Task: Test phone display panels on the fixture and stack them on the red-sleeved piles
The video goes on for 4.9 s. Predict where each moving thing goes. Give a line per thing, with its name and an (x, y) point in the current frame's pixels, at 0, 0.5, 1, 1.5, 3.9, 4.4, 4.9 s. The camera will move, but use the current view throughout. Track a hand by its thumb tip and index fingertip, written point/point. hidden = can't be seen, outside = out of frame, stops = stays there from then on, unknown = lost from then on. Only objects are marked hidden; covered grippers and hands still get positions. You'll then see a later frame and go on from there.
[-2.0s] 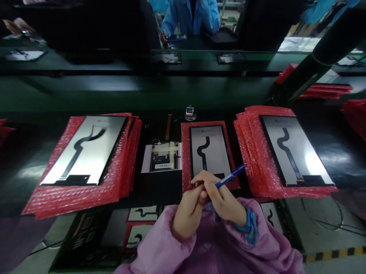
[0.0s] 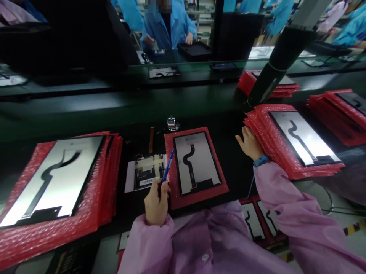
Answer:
blue pen: (168, 169) (129, 146) (132, 146) stops
stack of red-sleeved panels: (293, 143) (299, 141) (304, 143) stops
stack of red-sleeved panels: (269, 84) (269, 84) (269, 84) (269, 84) (238, 84) (234, 83) (229, 82)
left hand: (165, 182)/(167, 184) (132, 157)/(131, 159) unknown
right hand: (236, 135)/(242, 127) (242, 134)/(245, 126) (240, 134)/(237, 128) (226, 118)/(223, 114) unknown

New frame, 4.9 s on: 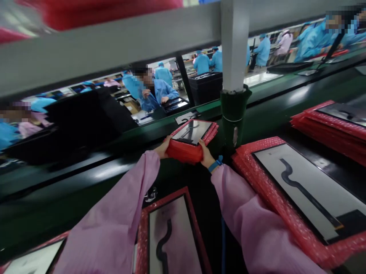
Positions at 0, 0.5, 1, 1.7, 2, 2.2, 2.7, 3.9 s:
stack of red-sleeved panels: (192, 139) (195, 182) (246, 263) (243, 261) (237, 243) (237, 238) (240, 238) (213, 258)
display panel on red bubble sleeve: (306, 186) (306, 186) (306, 186) (306, 186) (306, 186) (306, 186) (306, 186) (287, 195)
left hand: (172, 135)/(179, 145) (175, 174)/(187, 180) (213, 262)/(230, 269) outside outside/(233, 256) outside/(229, 256) outside/(227, 258) outside/(272, 246)
right hand: (198, 138)/(197, 144) (216, 176)/(215, 175) (303, 271)/(286, 253) (282, 272)/(299, 245) outside/(302, 250) (283, 269)/(306, 253) (328, 262)/(343, 236) (343, 236)/(350, 234)

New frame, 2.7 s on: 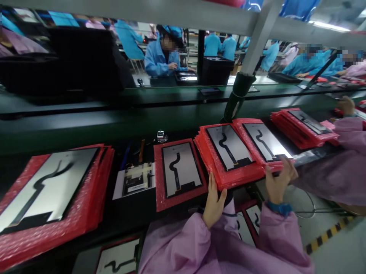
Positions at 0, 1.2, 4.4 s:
stack of red-sleeved panels: (229, 153) (220, 149) (220, 149)
display panel on red bubble sleeve: (266, 142) (255, 145) (234, 140)
left hand: (225, 187)/(215, 172) (245, 171)/(243, 159) (162, 181)/(168, 181)
right hand: (264, 165)/(274, 158) (274, 159)/(277, 162) (204, 177)/(203, 175)

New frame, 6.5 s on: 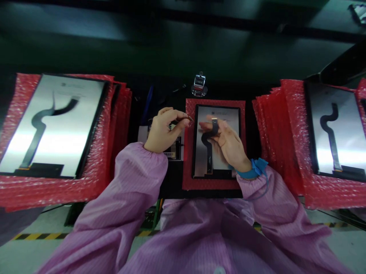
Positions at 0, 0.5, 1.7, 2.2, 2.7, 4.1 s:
orange flex test cable: (184, 119) (193, 133) (195, 134) (195, 136) (195, 135) (177, 124)
left hand: (189, 121)/(186, 124) (193, 130)/(193, 137) (196, 135)/(194, 141) (197, 137)/(195, 140) (196, 135)/(193, 133) (194, 168)/(199, 158)
right hand: (221, 122)/(205, 116) (202, 139)/(202, 145) (199, 139)/(200, 144) (198, 141)/(198, 144) (197, 141)/(197, 143) (239, 164)/(242, 151)

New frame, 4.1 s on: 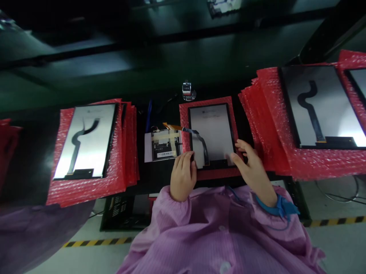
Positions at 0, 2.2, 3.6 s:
display panel with flex cable: (212, 136) (168, 127) hidden
left hand: (194, 162)/(197, 152) (137, 133)/(154, 125) unknown
right hand: (232, 152)/(235, 141) (183, 149)/(185, 130) (195, 129)/(184, 106)

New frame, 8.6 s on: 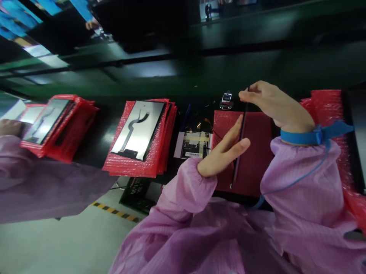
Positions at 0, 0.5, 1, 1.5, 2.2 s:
display panel with flex cable: (240, 139) (243, 138) (253, 151) (247, 149) (241, 147)
orange flex test cable: (207, 122) (207, 122) (207, 122) (207, 122) (213, 135)
left hand: (248, 141)/(253, 122) (202, 157)/(206, 148) (211, 166)/(211, 152) (213, 167)/(216, 150) (210, 131)/(212, 130)
right hand: (239, 89)/(242, 96) (244, 93)/(246, 98) (257, 101)/(260, 95) unknown

